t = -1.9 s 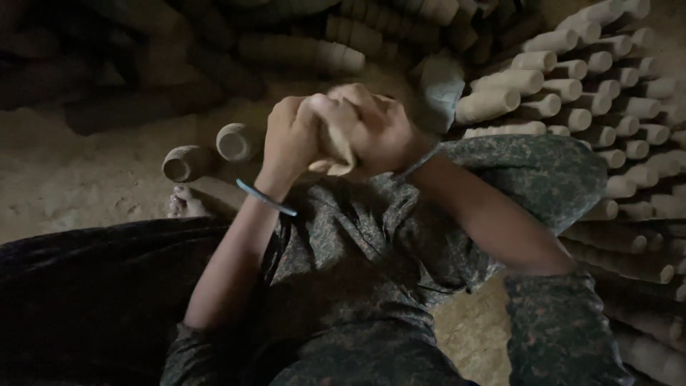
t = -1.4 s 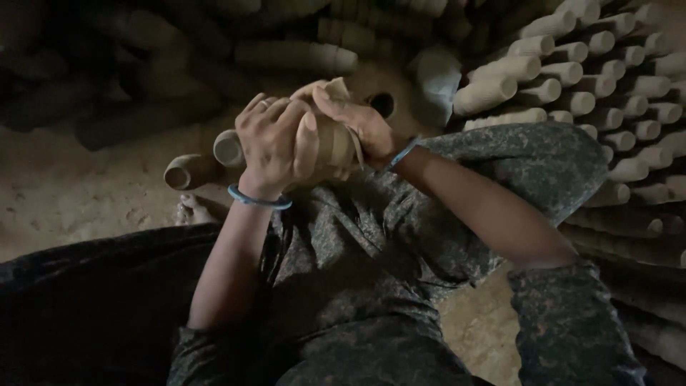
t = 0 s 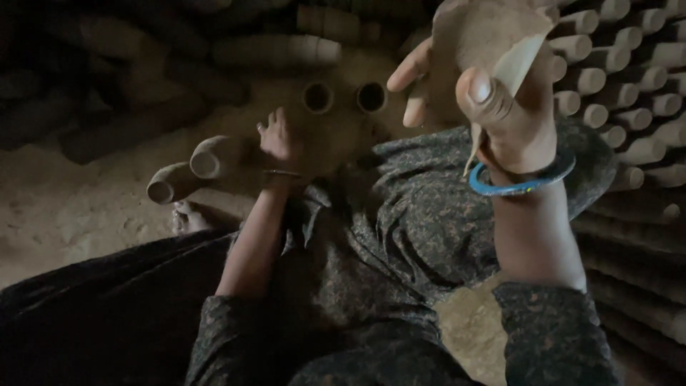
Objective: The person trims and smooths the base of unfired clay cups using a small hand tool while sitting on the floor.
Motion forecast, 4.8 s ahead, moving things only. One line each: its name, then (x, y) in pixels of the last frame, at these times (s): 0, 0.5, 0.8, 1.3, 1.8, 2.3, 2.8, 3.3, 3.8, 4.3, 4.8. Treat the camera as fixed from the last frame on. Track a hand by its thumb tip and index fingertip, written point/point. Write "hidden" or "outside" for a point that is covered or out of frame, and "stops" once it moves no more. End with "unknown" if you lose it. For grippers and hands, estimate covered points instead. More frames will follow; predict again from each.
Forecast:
folded piece of sandpaper: (491, 59) (508, 44) (496, 49) (376, 108) (337, 136) (328, 148) (315, 148) (338, 142) (399, 66) (421, 68) (420, 65)
small clay cup: (317, 98) (317, 98) (322, 104) (328, 114) (304, 142) (294, 157) (271, 163) (277, 172) (284, 114) (283, 121) (278, 120)
small clay cup: hidden hidden hidden hidden (317, 101) (317, 101) (317, 101) (317, 101) (317, 101) (317, 101) (306, 132)
left hand: (294, 132)/(283, 108) (299, 122)/(294, 94) (311, 108)/(308, 108) (298, 97)/(318, 93) (309, 108)/(318, 118) (306, 118)/(318, 123) (296, 108)/(315, 118) (321, 132)/(325, 145) (287, 113)/(278, 96) (292, 119)/(286, 105) (310, 133)/(307, 130)
right hand: (482, 86)/(462, 8) (509, 79)/outside (495, 89)/(454, 22) (346, 139)/(359, 49) (312, 147)/(318, 91) (307, 182)/(311, 113) (299, 149)/(309, 80) (319, 91)/(307, 100) (394, 34)/(388, 12) (416, 34)/(405, 19) (411, 37)/(400, 17)

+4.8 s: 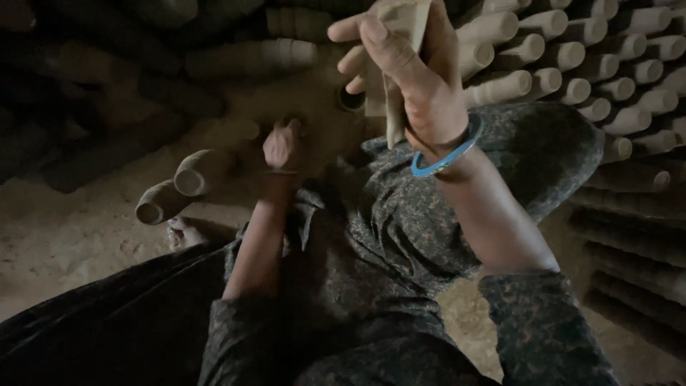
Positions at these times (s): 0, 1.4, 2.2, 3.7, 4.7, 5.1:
folded piece of sandpaper: (394, 59) (304, 146) (298, 123) (340, 54) (355, 69) (339, 102)
small clay cup: (292, 129) (284, 147) (266, 146) (236, 80) (212, 137) (212, 137)
small clay cup: hidden hidden hidden hidden (128, 39) (255, 94)
left hand: (297, 128)/(294, 125) (281, 107)/(300, 119) (269, 105)/(285, 118) (258, 71)/(251, 49) (105, 27)/(118, 25) (215, 65)/(238, 61)
right hand: (380, 30)/(369, 8) (287, 174)/(282, 108) (270, 135)/(276, 95) (308, 64)/(317, 11) (318, 81)/(326, 20) (300, 122)/(316, 15)

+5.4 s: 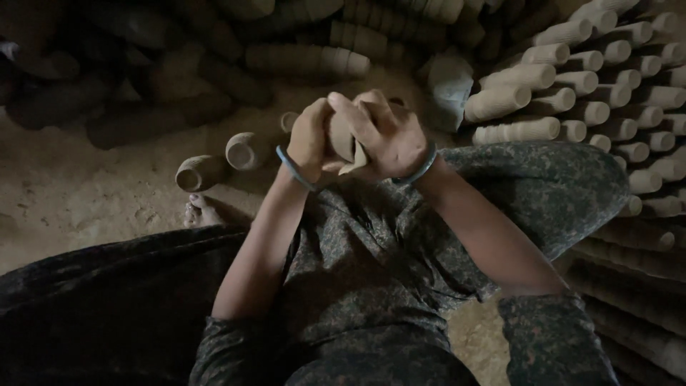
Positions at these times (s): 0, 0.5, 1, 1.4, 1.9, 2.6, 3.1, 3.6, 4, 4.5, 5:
folded piece of sandpaper: (347, 142) (365, 119) (374, 121) (353, 142) (365, 130) (409, 85) (398, 78) (393, 78) (411, 65) (382, 89) (382, 107)
small clay cup: (338, 134) (334, 125) (346, 129) (343, 133) (357, 127) (358, 78) (360, 84) (362, 88) (314, 62) (290, 109) (288, 110)
left hand: (327, 100)/(346, 105) (329, 100)/(335, 107) (333, 101)/(332, 121) (332, 103)/(344, 119) (339, 118)/(351, 128) (330, 89)/(342, 88) (346, 103)/(352, 116) (340, 98)/(350, 105) (316, 69)/(286, 37) (299, 107)/(294, 103) (321, 114)/(311, 98)
right hand: (325, 176)/(334, 98) (345, 113)/(345, 83) (345, 115)/(347, 88) (316, 166)/(334, 89) (355, 77)/(343, 80) (389, 89)/(400, 28) (379, 64)/(371, 69) (372, 63)/(381, 82) (402, 35)/(389, 42) (364, 95)/(382, 77) (377, 122)/(389, 83)

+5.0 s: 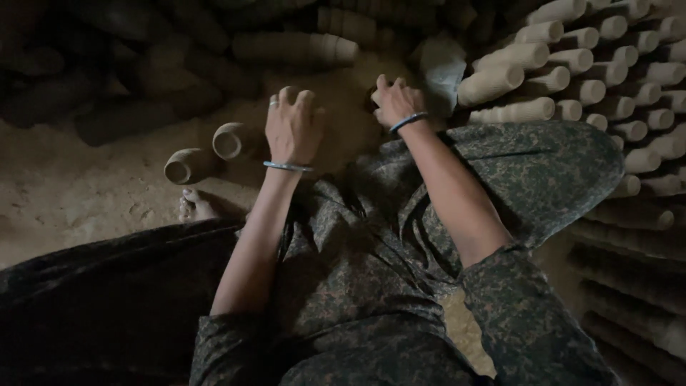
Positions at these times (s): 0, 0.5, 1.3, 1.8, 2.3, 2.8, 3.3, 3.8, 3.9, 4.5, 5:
folded piece of sandpaper: (379, 99) (360, 103) (335, 148) (346, 109) (346, 103) (358, 106) (361, 126) (369, 110) (372, 100) (387, 79) (346, 130)
small clay cup: (386, 99) (323, 108) (321, 144) (317, 130) (326, 152) (276, 105) (279, 105) (272, 109) stops
short stack of nested clay cups: hidden hidden (382, 98) (382, 98) (382, 98) (382, 98) (382, 98) (378, 109) (377, 105) (329, 98) (315, 130)
left hand: (316, 111)/(305, 96) (299, 90)/(304, 86) (315, 104)/(336, 103) (314, 107)/(327, 107) (303, 111)/(332, 120) (297, 110)/(291, 86) (292, 113)/(292, 89) (309, 105)/(309, 97) (314, 107)/(315, 97) (345, 120)/(326, 82) (299, 93)/(314, 94)
right hand: (375, 115)/(385, 74) (338, 123)/(339, 74) (308, 192)/(286, 130) (320, 100)/(318, 65) (327, 87)/(313, 99) (356, 110)/(364, 101) (371, 122)/(369, 119) (357, 126)/(375, 119) (355, 116)/(374, 113) (356, 91)/(360, 47) (319, 172)/(317, 74)

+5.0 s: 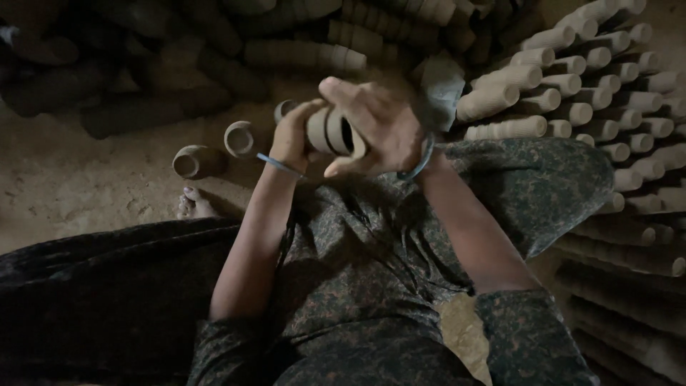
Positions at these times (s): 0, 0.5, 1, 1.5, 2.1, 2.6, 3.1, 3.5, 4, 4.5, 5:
folded piece of sandpaper: (359, 134) (356, 123) (367, 103) (352, 116) (343, 136) (359, 111) (356, 114) (348, 129) (348, 124) (337, 127) (367, 125)
short stack of nested clay cups: (332, 131) (327, 123) (339, 138) (307, 94) (298, 116) (336, 165) (311, 125) (324, 80) (288, 72) (295, 77) (325, 97)
left hand: (308, 97)/(322, 99) (317, 103)/(327, 116) (306, 104)/(329, 117) (262, 82)/(306, 73) (277, 90)/(308, 86) (327, 114)/(343, 122) (284, 95)/(300, 95) (258, 80)/(295, 68) (323, 101)/(286, 57) (325, 89)/(267, 64) (338, 129)/(318, 71)
right hand: (328, 173)/(336, 79) (318, 133)/(339, 66) (364, 94)/(346, 81) (334, 121)/(341, 47) (331, 94)/(312, 68) (328, 116)/(312, 68) (322, 103)/(317, 66) (355, 112)/(350, 96) (352, 74)/(345, 63) (349, 77)/(337, 71) (369, 66)/(346, 58)

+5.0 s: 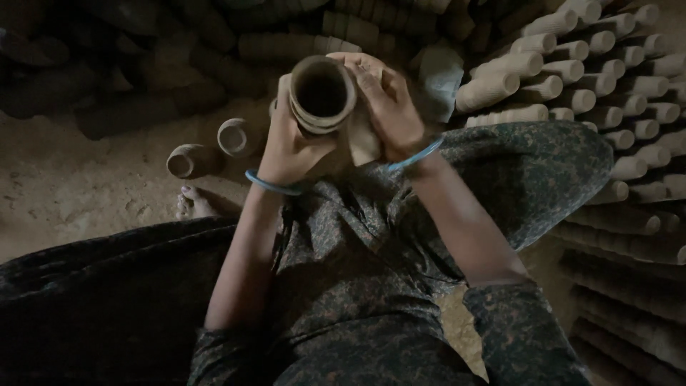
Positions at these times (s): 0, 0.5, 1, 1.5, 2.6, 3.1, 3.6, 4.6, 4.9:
folded piece of sandpaper: (362, 123) (389, 108) (387, 134) (416, 96) (360, 93) (360, 96) (351, 96) (370, 104) (368, 109)
short stack of nested clay cups: (322, 96) (339, 126) (319, 119) (268, 59) (276, 105) (280, 119) (280, 119) hidden hidden
pair of nested clay cups: (352, 57) (352, 57) (352, 57) (352, 57) (352, 57) (352, 79) (352, 81) (268, 100) (320, 144)
left hand: (334, 129)/(311, 71) (350, 163)/(343, 103) (336, 140)/(319, 86) (298, 98)/(255, 27) (300, 106)/(287, 93) outside outside (277, 97)/(264, 55) (332, 151)/(323, 87)
right hand: (362, 64)/(339, 57) (366, 76)/(361, 34) (352, 128)/(345, 79) (396, 75)/(392, 31) (349, 66)/(363, 56) (351, 72)/(362, 62) (345, 71)/(355, 56) (364, 70)/(345, 40) (334, 104)/outside

